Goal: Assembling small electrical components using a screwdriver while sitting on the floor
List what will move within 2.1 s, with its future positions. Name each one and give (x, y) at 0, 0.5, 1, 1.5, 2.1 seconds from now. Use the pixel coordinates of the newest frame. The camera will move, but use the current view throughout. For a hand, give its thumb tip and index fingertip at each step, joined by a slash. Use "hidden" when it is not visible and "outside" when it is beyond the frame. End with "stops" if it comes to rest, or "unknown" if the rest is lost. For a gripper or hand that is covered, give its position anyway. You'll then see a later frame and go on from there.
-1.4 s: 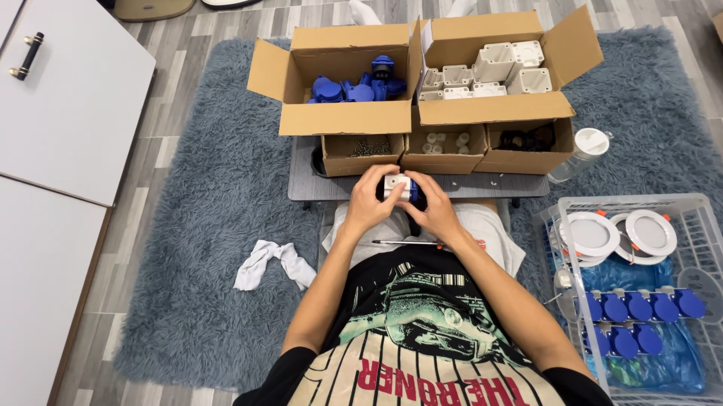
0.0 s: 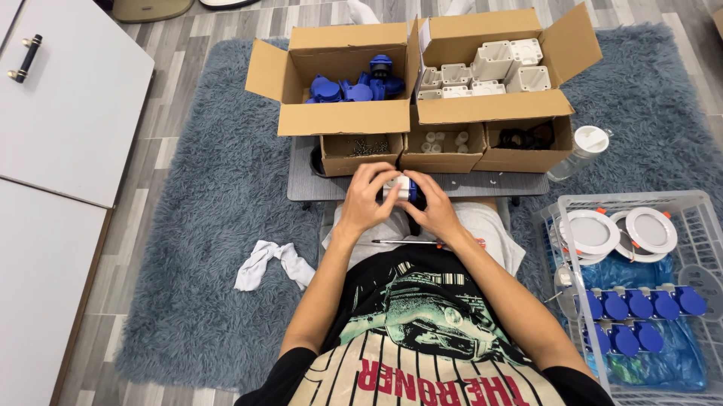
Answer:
left hand: (400, 184)/(401, 175) (400, 182)/(401, 177) (423, 163)/(423, 160) (410, 200)/(406, 183) (410, 202)/(404, 186)
right hand: (396, 202)/(405, 171) (396, 203)/(405, 173) (396, 204)/(406, 176) (428, 229)/(426, 211) (468, 245)/(467, 234)

